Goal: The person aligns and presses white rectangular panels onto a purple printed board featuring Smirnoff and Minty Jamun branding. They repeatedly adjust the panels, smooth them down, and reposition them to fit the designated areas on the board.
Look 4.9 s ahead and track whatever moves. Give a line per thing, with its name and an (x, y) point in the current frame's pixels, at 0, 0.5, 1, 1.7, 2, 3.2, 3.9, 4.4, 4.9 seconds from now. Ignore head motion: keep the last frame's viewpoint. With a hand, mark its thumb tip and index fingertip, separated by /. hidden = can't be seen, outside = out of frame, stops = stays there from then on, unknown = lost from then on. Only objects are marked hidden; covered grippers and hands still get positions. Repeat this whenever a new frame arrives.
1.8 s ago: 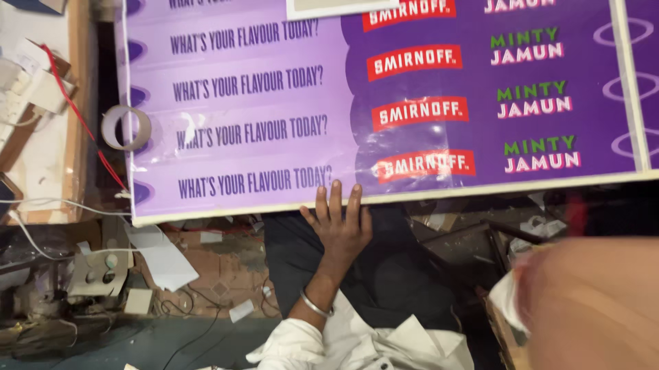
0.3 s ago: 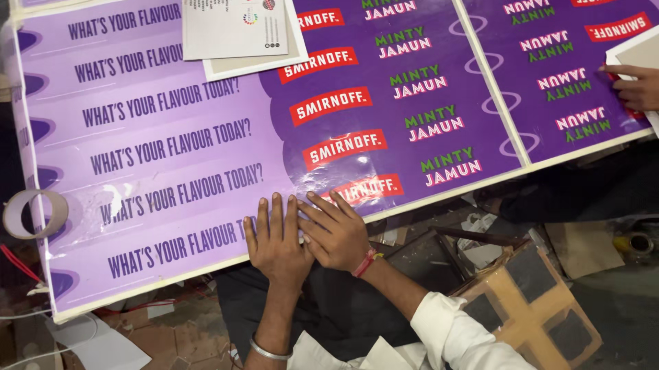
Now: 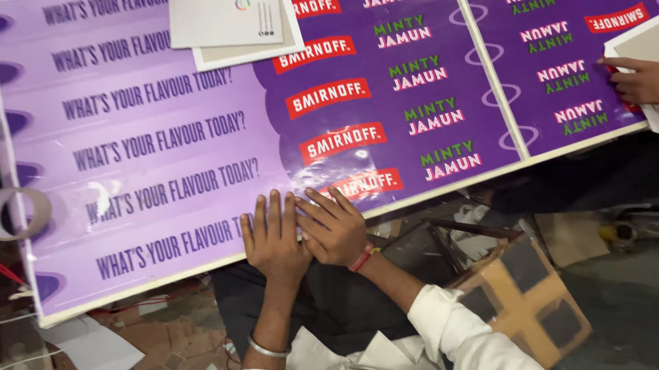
left hand: (303, 220)/(290, 195) (310, 219)/(294, 195) (308, 219)/(293, 196) (310, 220)/(292, 197) (309, 218)/(293, 198) (315, 213)/(299, 197) (312, 215)/(295, 200) stops
right hand: (307, 231)/(298, 214) (309, 234)/(302, 215) (307, 234)/(302, 217) (306, 235)/(301, 218) (306, 236)/(301, 219) (462, 150)/(424, 130) (594, 131)/(540, 93) (590, 131)/(536, 94) (538, 106)/(532, 92)

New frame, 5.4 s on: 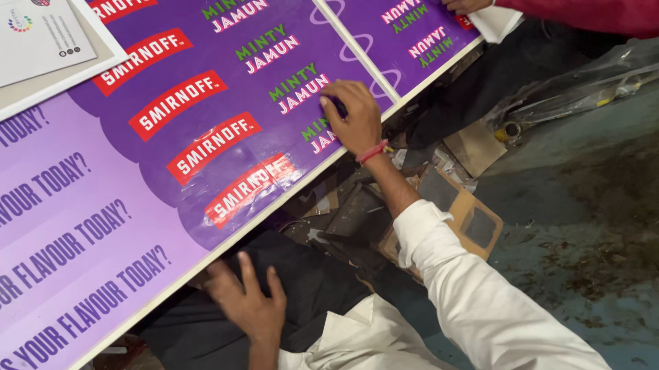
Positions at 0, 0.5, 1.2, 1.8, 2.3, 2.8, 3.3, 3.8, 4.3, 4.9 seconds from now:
Walcast printed cover panel with grey inside: (43, 35) (43, 35) (43, 35) (43, 35) (43, 35) (31, 55) (61, 57) (92, 50) (82, 43) (199, 35)
left hand: (271, 268)/(240, 254) (231, 266)/(230, 267) (274, 283)/(260, 278) (205, 202)/(155, 178) (197, 198)/(148, 172) (200, 200)/(151, 172) (187, 207)/(126, 194) (156, 203)/(45, 210) (164, 212)/(141, 187) (190, 193)/(161, 171)
right hand: (323, 98)/(325, 92) (340, 136)/(330, 124) (338, 131)/(329, 119) (205, 172)/(178, 139) (196, 196)/(179, 180) (95, 100)/(56, 43) (168, 170)/(155, 136) (209, 229)/(185, 189) (217, 220)/(195, 169) (269, 160)/(269, 145)

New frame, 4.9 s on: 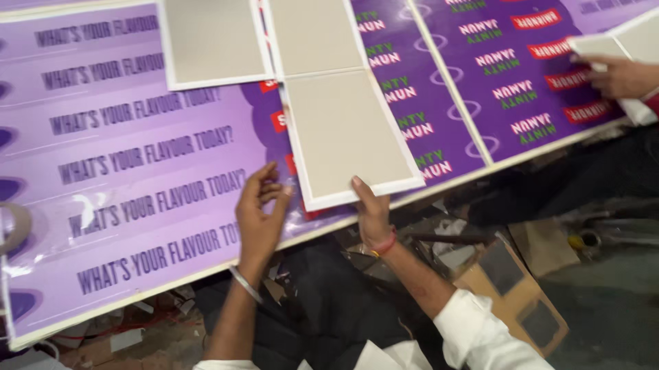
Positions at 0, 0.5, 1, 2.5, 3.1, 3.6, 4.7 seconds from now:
Walcast printed cover panel with grey inside: (327, 74) (317, 80) (318, 73) (301, 210) (294, 238) (276, 223) (202, 52)
left hand: (291, 190)/(275, 165) (293, 195)/(280, 171) (296, 195)/(275, 168) (254, 323)/(254, 296) (239, 270)/(206, 255) (209, 257)/(207, 254) (257, 129)/(246, 101)
right hand: (355, 185)/(356, 172) (337, 193)/(338, 180) (328, 203)/(331, 187) (332, 186)/(329, 154) (326, 208)/(317, 176) (333, 200)/(317, 178) (299, 229)/(294, 222)

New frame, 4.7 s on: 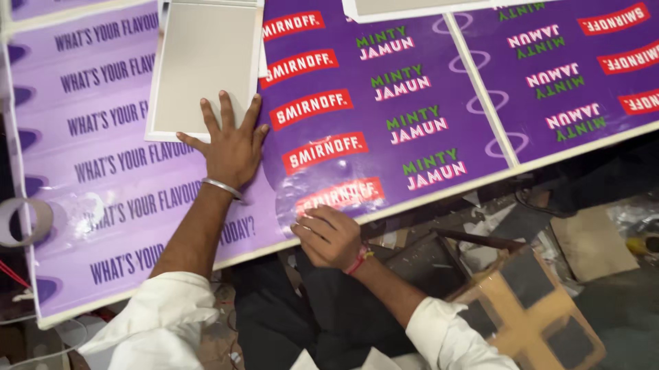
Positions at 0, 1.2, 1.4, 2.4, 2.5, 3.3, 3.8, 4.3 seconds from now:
Walcast printed cover panel with grey inside: (206, 51) (184, 16) (175, 32) stops
grey two-part panel with white flaps: (432, 6) (432, 6) (432, 6) (435, 0) (434, 3) (390, 119) (368, 132) (322, 150)
grey panel with folded white border: hidden (208, 65) (196, 46) stops
left hand: (266, 126)/(257, 97) (248, 93)/(236, 71) (265, 103)/(246, 69) (259, 103)/(236, 92) (255, 101)/(235, 93) (217, 157)/(212, 157) (247, 217)/(261, 202) (180, 195)/(131, 179)
right hand: (301, 230)/(295, 223) (304, 230)/(298, 222) (303, 214)/(298, 209) (362, 64)/(380, 9) (368, 80)/(386, 25) (373, 250)/(365, 219) (331, 252)/(345, 207) (287, 301)/(272, 270)

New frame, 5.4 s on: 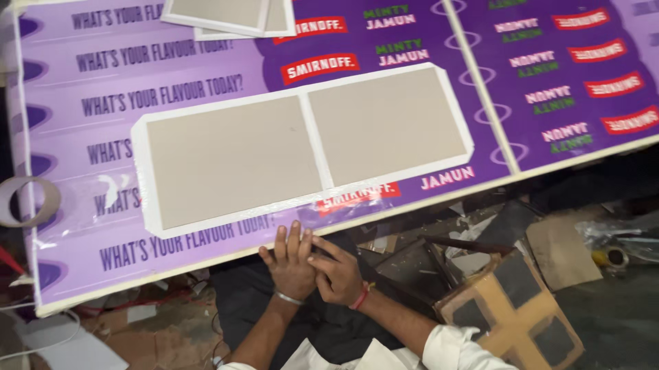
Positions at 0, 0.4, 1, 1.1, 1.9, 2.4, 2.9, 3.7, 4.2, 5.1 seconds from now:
right hand: (318, 266)/(311, 257) (319, 265)/(312, 256) (323, 253)/(315, 250) (332, 228)/(322, 228) (315, 148)/(313, 134) (317, 150)/(319, 140) (319, 150)/(322, 141) (318, 154)/(318, 140) (317, 156)/(317, 141) (331, 142)/(324, 103)

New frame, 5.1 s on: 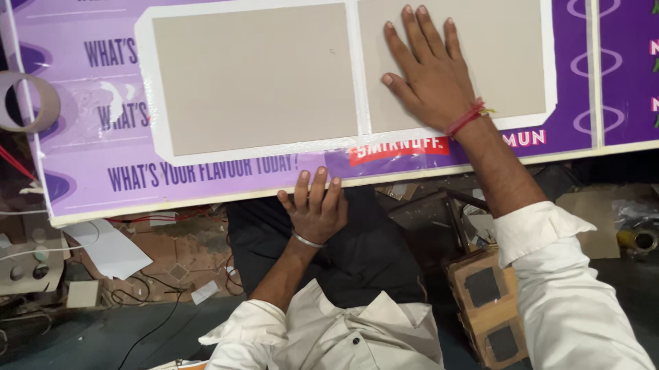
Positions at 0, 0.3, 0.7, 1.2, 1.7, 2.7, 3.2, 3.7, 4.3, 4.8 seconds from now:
left hand: (338, 187)/(336, 177) (333, 205)/(335, 181) (316, 75)/(266, 11) (316, 88)/(292, 32) (311, 87)/(290, 33) (316, 87)/(291, 28) (317, 86)/(278, 19) (315, 83)/(261, 18) stops

